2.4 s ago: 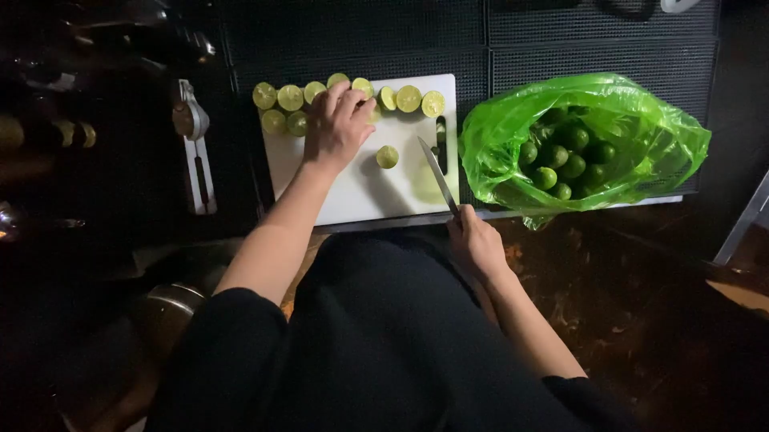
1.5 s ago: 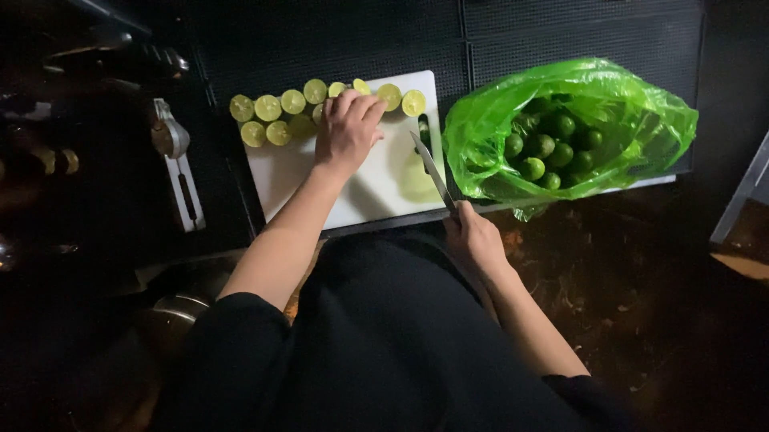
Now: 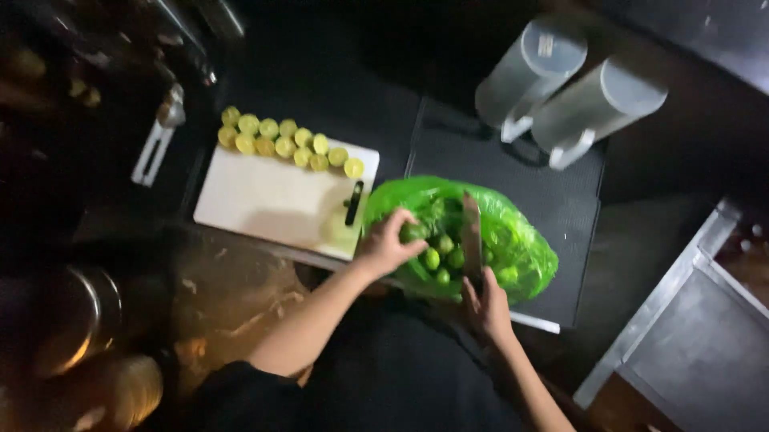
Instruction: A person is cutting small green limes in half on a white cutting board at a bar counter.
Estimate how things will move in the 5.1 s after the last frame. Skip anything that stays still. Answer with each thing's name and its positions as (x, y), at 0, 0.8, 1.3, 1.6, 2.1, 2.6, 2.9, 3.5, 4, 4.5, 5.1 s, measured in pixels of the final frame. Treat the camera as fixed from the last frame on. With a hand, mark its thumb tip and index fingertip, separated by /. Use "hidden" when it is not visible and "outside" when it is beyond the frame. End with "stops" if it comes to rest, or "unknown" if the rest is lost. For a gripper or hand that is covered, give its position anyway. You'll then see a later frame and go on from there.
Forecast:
kitchen knife with black handle: (472, 244) (339, 216) (295, 219) (303, 214) (314, 231) (326, 229) (302, 225) (321, 221) (287, 225) (257, 199) (292, 232)
small green lime: (411, 233) (257, 232) (249, 223) (272, 216) (275, 211) (260, 204) (262, 205) (258, 208) (268, 206) (261, 202) (274, 204)
left hand: (424, 245)/(410, 227) (264, 226)/(256, 219) (249, 227)/(245, 207) (273, 223)/(265, 202) (275, 218)/(269, 205) (254, 211)/(252, 200) (257, 212)/(251, 204) (254, 216)/(245, 204) (262, 213)/(257, 212) (253, 212)/(251, 199) (236, 194)/(240, 186)
right hand: (464, 283)/(474, 282) (336, 261)/(348, 254) (287, 257)/(305, 252) (292, 257)/(312, 251) (321, 264)/(334, 261) (342, 262)/(347, 247) (322, 253)/(326, 241) (335, 253)/(341, 243) (306, 253)/(311, 239) (283, 224)/(279, 208) (317, 262)/(321, 249)

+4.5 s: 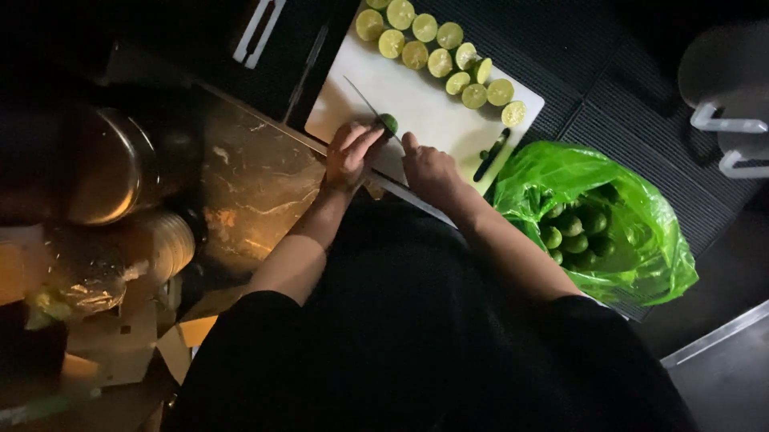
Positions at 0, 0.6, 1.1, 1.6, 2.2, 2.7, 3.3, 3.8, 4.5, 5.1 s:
kitchen knife with black handle: (382, 120) (409, 167) (426, 190) (473, 214) (458, 167) (416, 166) (405, 146) (426, 166) (390, 157) (393, 139)
small green lime: (386, 125) (395, 128) (395, 128) (424, 130) (412, 125) (401, 118) (399, 115) (406, 120) stops
lime half: hidden (363, 114) hidden hidden (381, 131) (381, 131) (381, 131) (381, 131) (382, 125) (384, 118)
left hand: (381, 139)/(385, 125) (362, 109)/(371, 100) (395, 150)/(407, 107) (417, 142)/(440, 118) (403, 138)/(418, 113) (398, 135)/(399, 103) (396, 127)/(392, 108) (389, 144)/(400, 102) (375, 126)/(369, 112) (376, 124)/(365, 111)
right hand: (405, 158)/(407, 140) (432, 210)/(438, 196) (405, 231)/(421, 233) (450, 249)/(460, 254) (448, 215)/(463, 214) (401, 212)/(414, 210) (384, 186)/(396, 190) (397, 207)/(409, 210) (371, 197)/(387, 201) (377, 184)/(391, 184)

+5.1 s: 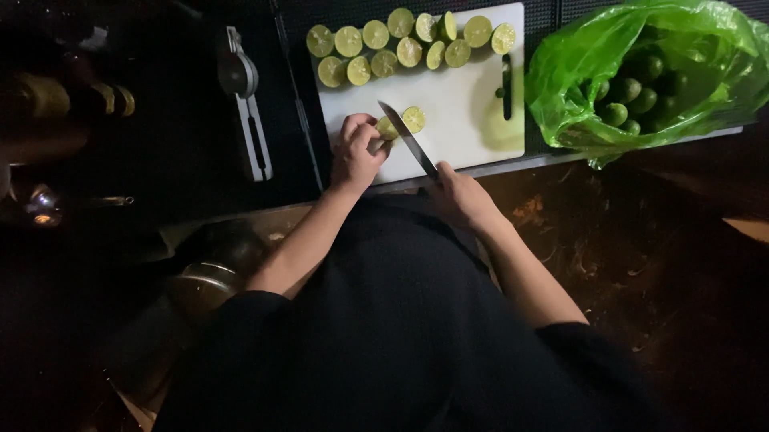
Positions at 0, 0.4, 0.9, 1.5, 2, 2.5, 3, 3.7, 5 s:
kitchen knife with black handle: (413, 144) (472, 150) (551, 131) (608, 114) (600, 109) (517, 137) (454, 154) (439, 131) (564, 93)
lime half: (503, 38) (503, 38) (503, 38) (503, 38) (504, 23) (435, 122) (431, 127) (429, 125) (507, 24)
small green lime: (412, 120) (412, 120) (491, 84) (509, 62) stops
lime half: (387, 127) (407, 114) (437, 94) (481, 64) stops
left hand: (390, 142)/(375, 139) (433, 146)/(411, 100) (496, 94)/(499, 60) (474, 27)/outside (499, 44)/(508, 5) (439, 142)/(430, 109) (434, 151)/(422, 118) (429, 135)/(415, 122) (477, 33)/outside
right hand: (428, 190)/(438, 179) (475, 196)/(492, 196) (550, 173)/(560, 173) (606, 148)/(609, 159) (600, 152)/(610, 150) (528, 176)/(542, 170) (461, 199)/(473, 196) (438, 176)/(451, 172) (562, 142)/(580, 147)

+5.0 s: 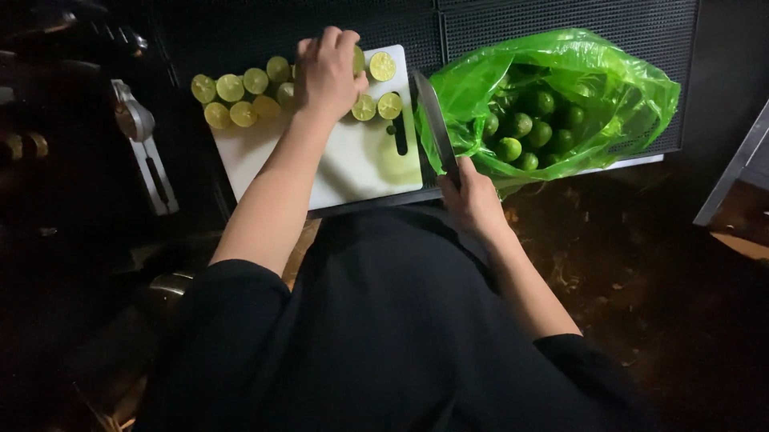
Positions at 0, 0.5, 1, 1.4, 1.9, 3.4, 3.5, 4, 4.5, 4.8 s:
kitchen knife with black handle: (440, 132) (379, 173) (364, 180) (360, 159) (389, 152) (407, 146) (381, 152) (329, 155) (308, 166) (308, 166)
lime half: (357, 60) (330, 152) (335, 148) (332, 148) (331, 152) (354, 74) stops
left hand: (362, 72)/(354, 37) (329, 167)/(323, 137) (332, 162)/(323, 145) (338, 159)/(323, 143) (337, 164)/(317, 152) (258, 126)/(225, 109) (253, 141)/(216, 126) (222, 182)/(184, 166) (218, 203)/(188, 184) (237, 179)/(214, 157)
right hand: (441, 179)/(460, 184) (386, 219)/(401, 215) (362, 225)/(378, 223) (358, 204)/(375, 194) (390, 203)/(403, 189) (422, 188)/(434, 184) (402, 191)/(408, 178) (355, 196)/(350, 172) (261, 231)/(236, 226) (155, 358)/(148, 357)

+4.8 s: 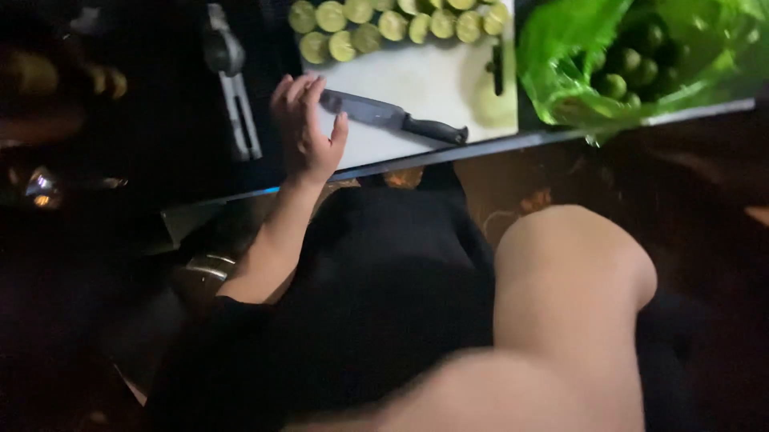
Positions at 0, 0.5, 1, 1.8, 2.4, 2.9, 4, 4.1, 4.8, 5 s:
kitchen knife with black handle: (387, 116) (387, 116) (452, 142) (711, 98) (701, 57) (534, 68) (422, 137) (422, 137) (404, 145) (405, 152)
small green lime: hidden hidden hidden hidden (626, 60) (409, 128) (362, 128) (361, 129) (358, 134) (357, 133)
left hand: (341, 111)/(323, 82) (361, 88)/(344, 61) (435, 31)/outside (611, 91)/(637, 63) (621, 76)/(638, 43) (418, 133)/(408, 109) (379, 139)/(361, 114) (377, 138)/(361, 113) (364, 146)/(353, 131) (364, 145)/(355, 130)
right hand: (366, 240)/(349, 245) (406, 209)/(404, 213) (502, 174)/(504, 142) (686, 143)/(701, 126) (667, 113)/(679, 99) (530, 130)/(541, 105) (441, 179)/(444, 160) (441, 178)/(442, 166) (437, 189)/(441, 178) (438, 196)/(443, 177)

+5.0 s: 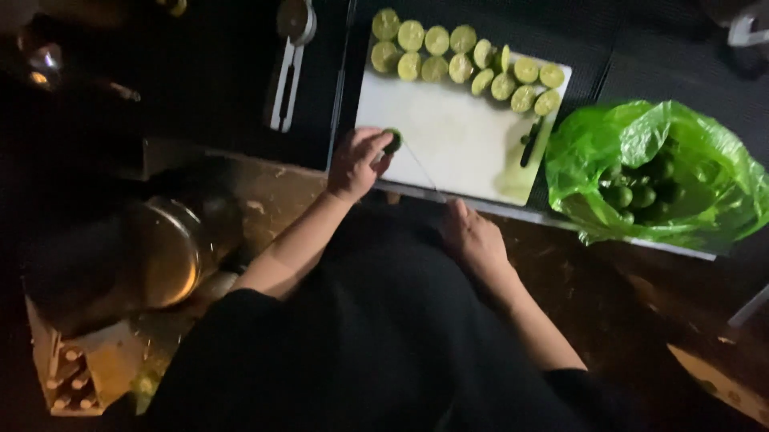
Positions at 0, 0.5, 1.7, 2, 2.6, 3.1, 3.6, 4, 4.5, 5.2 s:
kitchen knife with black handle: (427, 175) (392, 125) (516, 179) (469, 178) (436, 171) (424, 178) (401, 142) (401, 146) (411, 170) (412, 162)
left hand: (391, 154)/(391, 137) (384, 154)/(391, 137) (396, 153)/(398, 134) (401, 157)/(400, 141) (404, 156)/(400, 140) (405, 152)/(400, 143) (392, 152)/(396, 151) (394, 151)/(398, 143) (386, 137)/(391, 126) (387, 143)/(379, 129)
right hand: (444, 226)/(454, 211) (416, 165)/(417, 145) (511, 230)/(515, 214) (477, 226)/(479, 205) (445, 216)/(450, 205) (442, 237)/(448, 212) (418, 185)/(420, 172) (420, 192)/(421, 168) (427, 218)/(434, 202) (420, 210)/(428, 198)

